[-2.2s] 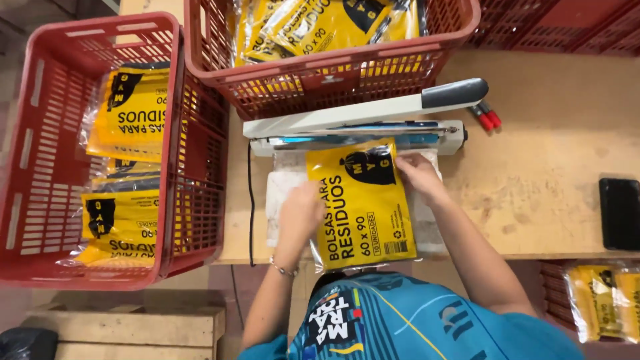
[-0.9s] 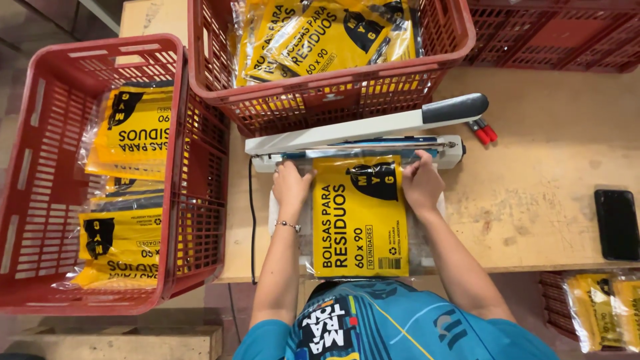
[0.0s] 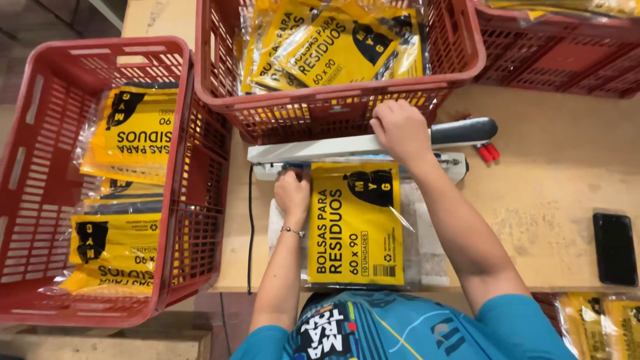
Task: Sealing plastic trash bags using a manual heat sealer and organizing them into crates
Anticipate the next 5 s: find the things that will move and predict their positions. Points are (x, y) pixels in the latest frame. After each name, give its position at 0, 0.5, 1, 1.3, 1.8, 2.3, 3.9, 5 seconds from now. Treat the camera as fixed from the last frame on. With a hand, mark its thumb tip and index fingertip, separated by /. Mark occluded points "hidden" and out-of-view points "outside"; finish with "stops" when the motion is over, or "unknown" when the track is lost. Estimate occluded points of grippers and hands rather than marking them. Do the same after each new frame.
heat sealer arm with dark handle: (375, 143) (362, 156) (371, 155) (372, 156) (371, 154) (370, 141) (374, 135) (374, 135)
yellow trash bag pack: (356, 222) (354, 223) (354, 219) (354, 219) (354, 219) (354, 219) (352, 220) (291, 23)
yellow trash bag pack: (115, 250) (115, 250) (115, 250) (115, 250) (115, 250) (108, 248) (104, 200) (105, 203)
left hand: (307, 170)/(302, 176) (307, 175)/(301, 177) (117, 200)/(118, 202) (120, 224)/(134, 202) (91, 210)/(103, 200) (65, 206)/(79, 199) (323, 239)/(307, 214) (108, 235)/(94, 251)
right hand: (372, 123)/(378, 121) (366, 140)/(380, 145) (368, 138)/(384, 143) (369, 139)/(385, 144) (372, 134)/(385, 139) (377, 121)/(388, 125) (373, 210)/(384, 213) (353, 51)/(352, 43)

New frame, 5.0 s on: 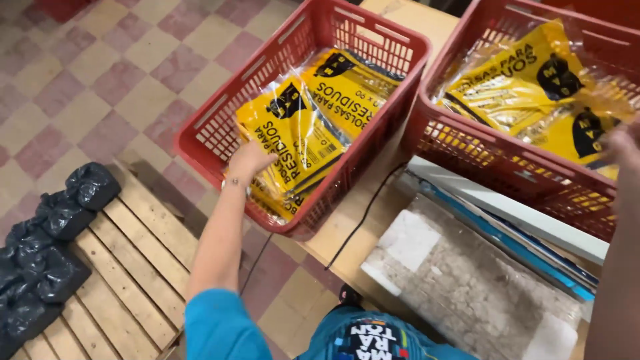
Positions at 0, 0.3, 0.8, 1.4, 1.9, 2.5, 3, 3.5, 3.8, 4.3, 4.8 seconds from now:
heat sealer arm with dark handle: (540, 218) (540, 218) (540, 218) (540, 218) (540, 218) (540, 218) (540, 218) (540, 218) (540, 218) (552, 232) (506, 233)
yellow trash bag pack: (290, 135) (293, 137) (286, 123) (451, 198) (456, 305) (450, 302) (449, 288) (445, 288) (444, 287) (443, 286) (448, 292)
left hand: (278, 159)/(265, 165) (266, 133)/(256, 139) (256, 96)/(257, 102) (432, 161)/(433, 163) (441, 267)/(440, 246) (440, 244)/(432, 232) (439, 211)/(433, 212) (439, 208)/(430, 212) (438, 208)/(430, 211) (440, 208)/(430, 212) (443, 221)/(435, 221)
right hand: (602, 145)/(609, 137) (552, 237)/(546, 230) (499, 264)/(493, 263) (495, 257)/(505, 230) (515, 319)/(541, 314) (542, 282)/(547, 281) (557, 270)/(560, 272) (548, 266)/(555, 268) (550, 261)/(555, 263) (571, 208)/(581, 214) (531, 225)/(535, 235)

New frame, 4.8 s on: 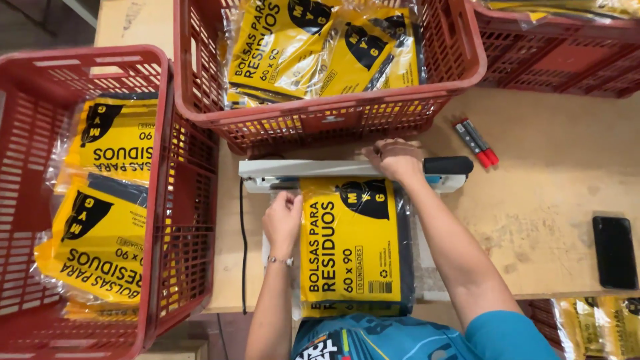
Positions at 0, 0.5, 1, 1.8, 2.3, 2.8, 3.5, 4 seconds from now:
heat sealer arm with dark handle: (357, 168) (355, 169) (355, 169) (357, 171) (370, 157) stops
yellow trash bag pack: (354, 242) (356, 242) (356, 238) (354, 232) (332, 233) (329, 45) (375, 55) (375, 55)
yellow trash bag pack: hidden hidden hidden hidden (387, 277) (359, 259) (357, 252) (350, 244)
left hand: (300, 199)/(296, 203) (325, 217)/(310, 222) (336, 216)/(316, 219) (332, 229)/(317, 226) (315, 256)/(306, 254) (312, 20)/outside (308, 212)/(301, 215) (299, 199)/(296, 201)
right hand: (366, 152)/(377, 155) (364, 154)/(375, 158) (364, 155)/(376, 157) (365, 160)/(377, 160) (393, 224)/(393, 217) (401, 256)/(406, 247) (396, 201)/(413, 193) (399, 188)/(408, 189)

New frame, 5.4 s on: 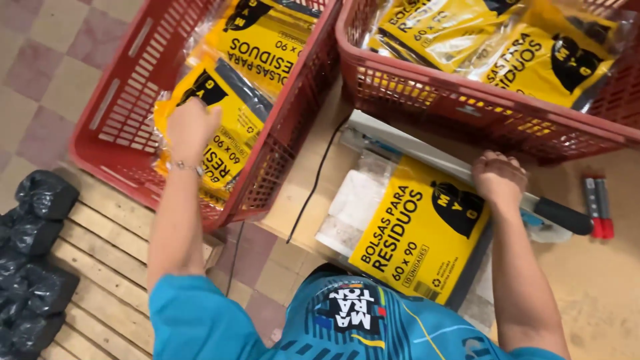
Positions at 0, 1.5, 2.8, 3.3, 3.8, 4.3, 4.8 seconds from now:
heat sealer arm with dark handle: (466, 170) outside stops
yellow trash bag pack: (422, 232) (422, 234) (466, 56) (460, 35) stops
yellow trash bag pack: (218, 125) (206, 106) (179, 110) (100, 161) (424, 244) (426, 260) (425, 246)
left hand: (218, 114)/(207, 125) (163, 75)/(165, 83) (136, 63)/(145, 63) (67, 45)/(103, 60) (395, 181)/(377, 195) (397, 182)/(392, 179) (398, 164)/(394, 161)
right hand: (483, 158)/(484, 165) (456, 236)/(496, 239) (551, 56)/(594, 21) (387, 140)/(392, 109) (466, 232)/(487, 212) (480, 241)/(506, 231) (497, 211)/(499, 212)

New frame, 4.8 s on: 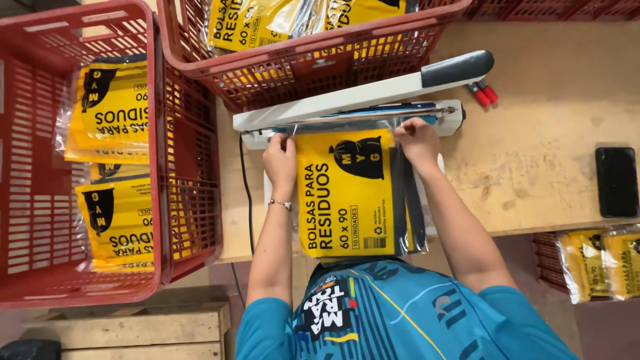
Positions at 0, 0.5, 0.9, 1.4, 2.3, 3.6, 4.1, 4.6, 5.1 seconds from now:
heat sealer arm with dark handle: (366, 95) (366, 95) (366, 95) (346, 105) (352, 103) (368, 96) stops
yellow trash bag pack: (352, 192) (358, 187) (358, 188) (356, 188) (355, 192) (350, 185) (270, 87) (357, 4) (357, 4)
yellow trash bag pack: hidden (367, 247) (367, 247) (367, 247) (367, 247) (367, 247) (365, 197) stops
left hand: (293, 140)/(289, 139) (296, 136)/(289, 141) (294, 136)/(289, 140) (295, 136)/(289, 140) (318, 223)/(317, 222) (327, 185)/(321, 183) (278, 126)/(257, 123) (281, 53)/(274, 50) (317, 159)/(310, 165)
right hand: (395, 131)/(398, 130) (399, 120)/(403, 118) (368, 112)/(369, 114) (359, 92)/(366, 98) (357, 95)/(366, 99) (371, 88)/(369, 87) (410, 188)/(407, 186) (412, 182)/(415, 178) (387, 150)/(404, 147)

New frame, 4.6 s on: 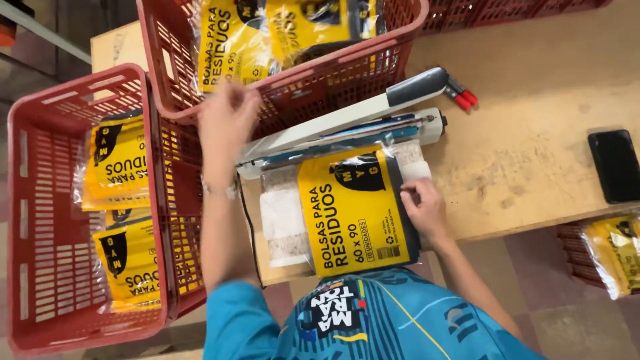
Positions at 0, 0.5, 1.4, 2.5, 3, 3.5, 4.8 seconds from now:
heat sealer arm with dark handle: (345, 118) (345, 118) (345, 118) (343, 123) (341, 141) (349, 136) (339, 123)
yellow trash bag pack: (355, 210) (358, 211) (347, 207) (350, 204) (343, 207) (345, 200) (345, 200)
yellow trash bag pack: (128, 262) (128, 262) (128, 262) (128, 262) (128, 262) (128, 262) (62, 155)
left hand: (251, 91)/(245, 90) (307, 181)/(301, 187) (287, 170)/(281, 170) (288, 170)/(284, 170) (288, 174)/(280, 179) (126, 202)/(129, 205) (35, 154)/(42, 153)
right hand: (401, 192)/(403, 188) (373, 164)/(390, 158) (379, 143)/(388, 138) (339, 101)/(349, 101) (351, 118)/(362, 124) (354, 117)/(361, 120) (337, 118)/(341, 120)

